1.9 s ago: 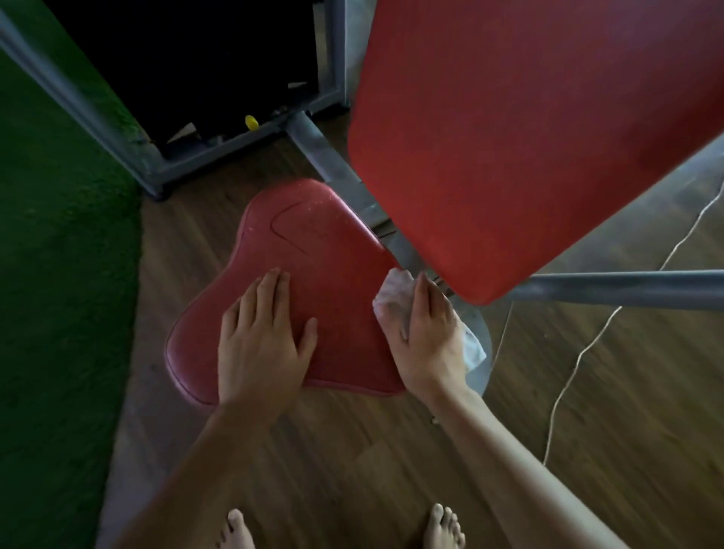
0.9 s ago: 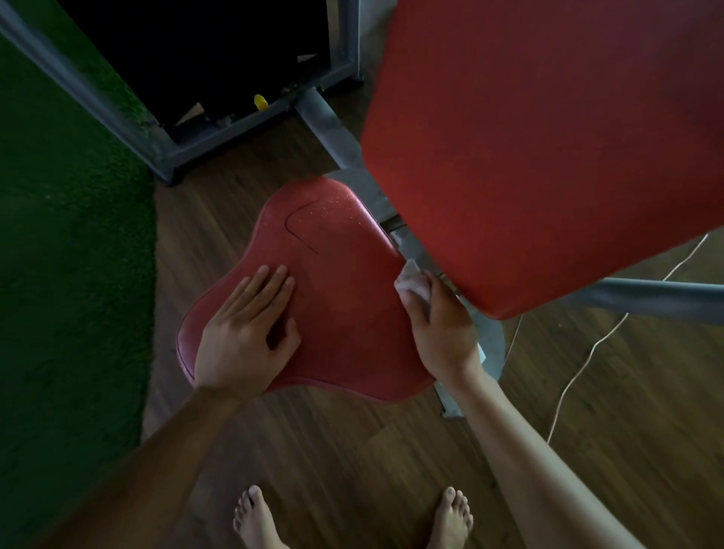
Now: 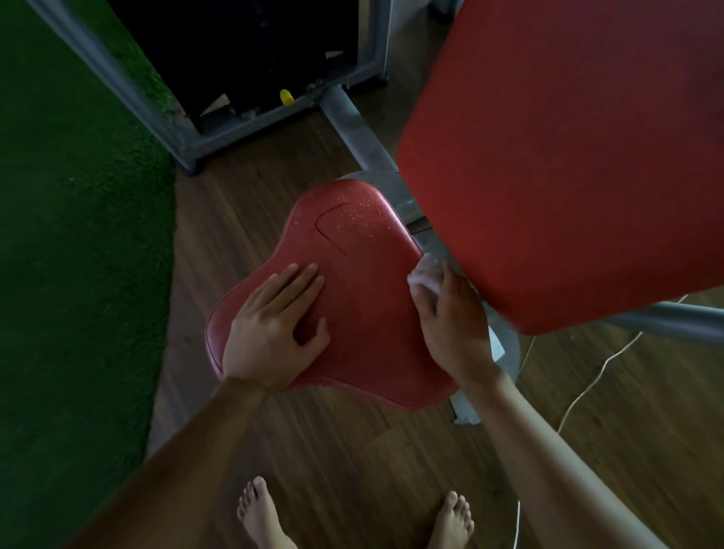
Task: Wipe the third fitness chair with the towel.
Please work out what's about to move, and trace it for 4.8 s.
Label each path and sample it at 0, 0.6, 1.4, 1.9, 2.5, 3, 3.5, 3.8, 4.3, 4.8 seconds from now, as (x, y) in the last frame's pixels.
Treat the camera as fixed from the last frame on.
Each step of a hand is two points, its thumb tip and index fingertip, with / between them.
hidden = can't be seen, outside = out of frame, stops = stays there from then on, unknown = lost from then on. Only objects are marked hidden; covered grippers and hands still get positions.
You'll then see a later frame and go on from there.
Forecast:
white towel: (428, 276) (410, 249) (401, 240) (399, 241) (384, 207) (380, 198) (379, 215) (358, 270) (329, 256) (328, 263)
left hand: (320, 315)/(317, 278) (318, 313)/(315, 277) (316, 312)/(314, 278) (315, 310)/(312, 273) (317, 305)/(310, 267) (316, 305)/(309, 264) (316, 307)/(312, 270) (291, 308)/(291, 291) (280, 323)/(281, 288) (274, 319)/(279, 286)
right hand: (413, 283)/(433, 279) (405, 258)/(426, 243) (400, 250)/(419, 227) (399, 250)/(420, 226) (383, 207)/(396, 197) (377, 197)/(393, 188) (380, 225)/(399, 197) (357, 286)/(351, 252) (318, 273)/(302, 251) (323, 279)/(310, 255)

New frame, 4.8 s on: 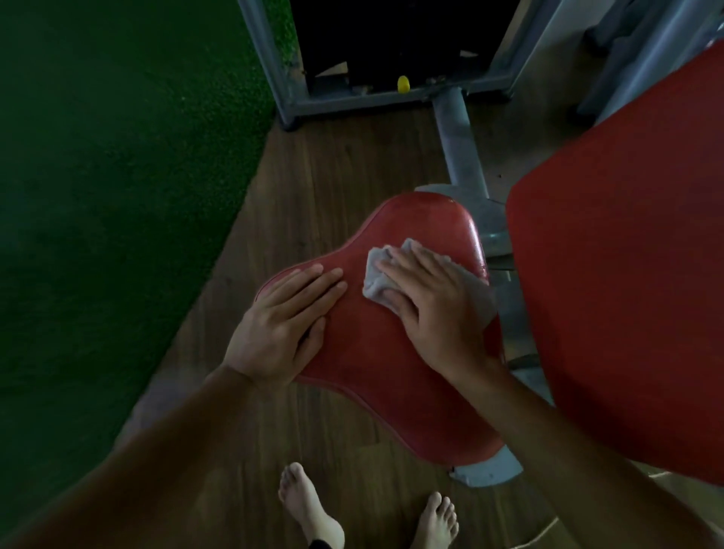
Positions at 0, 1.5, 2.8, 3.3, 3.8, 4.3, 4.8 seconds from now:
white towel: (396, 275) (408, 292) (412, 357) (386, 350) (313, 343) (251, 333) (257, 355)
left hand: (325, 312)/(340, 280) (332, 320)/(349, 277) (383, 314)/(415, 288) (350, 318)/(408, 291) (376, 292)/(421, 272) (366, 293)/(417, 276) (375, 280)/(411, 287)
right hand: (385, 289)/(381, 261) (392, 304)/(401, 271) (401, 363)/(436, 340) (376, 354)/(405, 338) (299, 347)/(332, 347) (235, 326)/(269, 338) (246, 348)/(267, 366)

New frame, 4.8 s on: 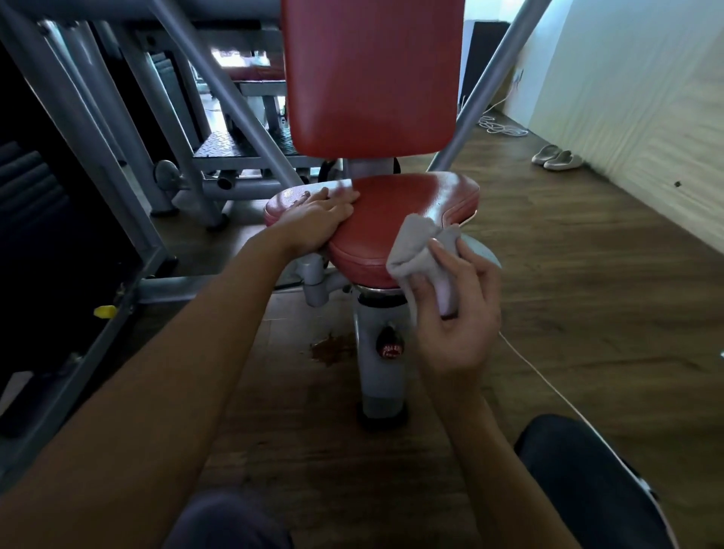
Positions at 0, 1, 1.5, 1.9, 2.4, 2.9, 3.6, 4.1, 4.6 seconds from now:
white towel: (423, 260) (449, 255) (424, 262) (423, 259) (422, 255) (416, 234) (412, 213) (403, 215) (366, 191)
left hand: (348, 202)/(356, 189) (368, 209)/(373, 193) (368, 214)/(372, 198) (372, 212)/(372, 197) (366, 214)/(370, 197) (370, 203)/(364, 195) (392, 197)/(389, 173) (394, 207)/(386, 201) (363, 195)/(339, 194)
right hand: (416, 274)/(433, 247) (446, 271)/(460, 257) (408, 282)/(427, 261) unknown

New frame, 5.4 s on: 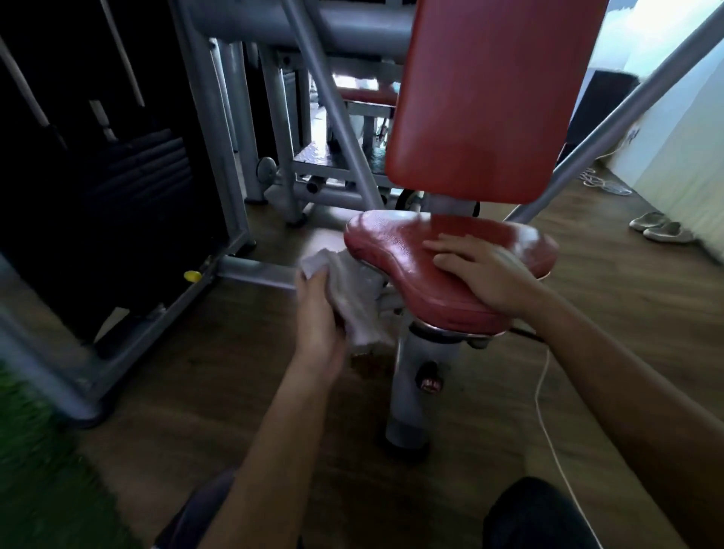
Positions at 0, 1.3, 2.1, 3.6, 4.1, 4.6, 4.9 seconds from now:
white towel: (351, 294) (400, 311) (406, 318) (373, 261) (355, 257) (356, 255) (363, 262)
left hand: (329, 267)/(335, 261) (379, 275)/(382, 259) (386, 281)/(390, 272) (364, 249)/(361, 235) (348, 237)/(350, 231) (350, 236)/(350, 232) (359, 243)/(355, 234)
right hand: (436, 253)/(420, 240) (430, 255)/(421, 241) (428, 255)/(418, 239) (389, 225)/(378, 219) (385, 227)/(379, 216) (387, 228)/(383, 215) (385, 225)/(395, 225)

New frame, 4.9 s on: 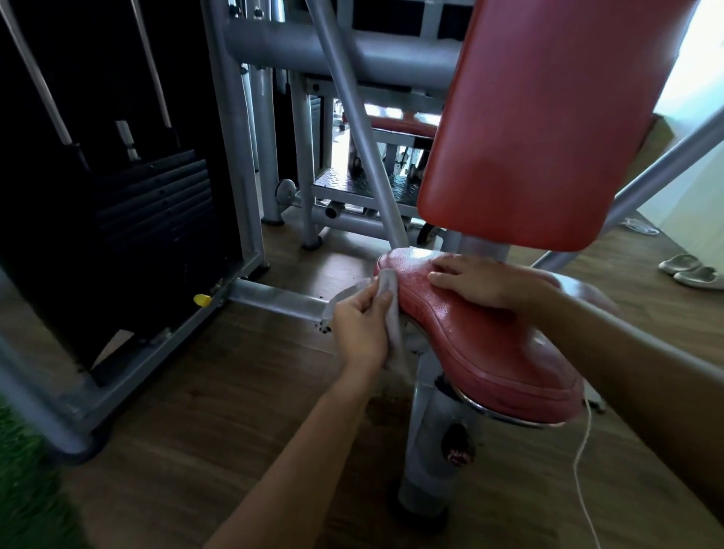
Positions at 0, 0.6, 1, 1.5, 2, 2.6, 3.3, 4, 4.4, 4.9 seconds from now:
white towel: (391, 311) (389, 252) (391, 259) (392, 256) (396, 257) (397, 241) (421, 254) (522, 286) (483, 280) (514, 289)
left hand: (389, 291)/(384, 279) (391, 243)/(399, 237) (394, 251)/(395, 246) (399, 249)/(404, 249) (401, 252)/(404, 250) (406, 238)/(411, 246) (429, 255)/(432, 246) (520, 293)/(516, 255) (437, 260)/(439, 245) (452, 263)/(454, 259)
right hand: (419, 273)/(427, 269) (426, 270)/(430, 252) (426, 270)/(430, 250) (424, 270)/(440, 247) (424, 269)/(446, 246) (423, 270)/(443, 248) (518, 238)/(494, 248) (584, 297)/(565, 278) (511, 293)/(502, 273) (533, 308)/(526, 282)

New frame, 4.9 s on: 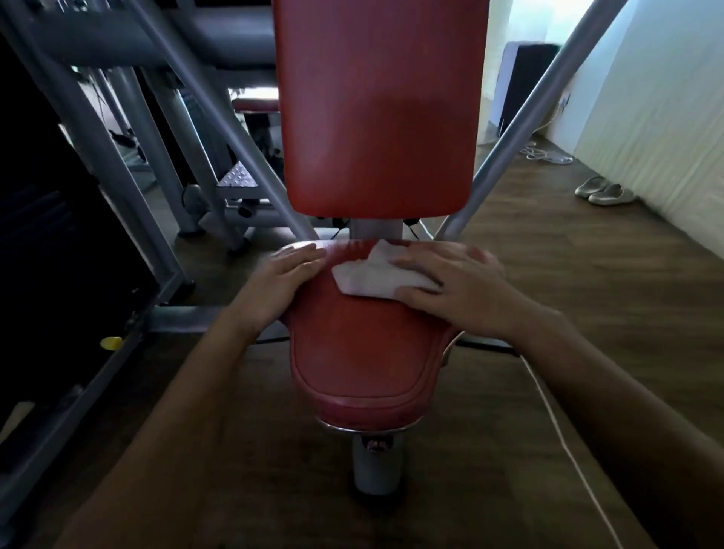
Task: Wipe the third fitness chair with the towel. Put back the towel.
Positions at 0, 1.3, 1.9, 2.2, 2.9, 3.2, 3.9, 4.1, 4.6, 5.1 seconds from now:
white towel: (379, 275) outside hidden hidden hidden outside outside outside outside outside
left hand: (319, 260)/(328, 252) outside unknown
right hand: (395, 293)/(394, 263) outside unknown

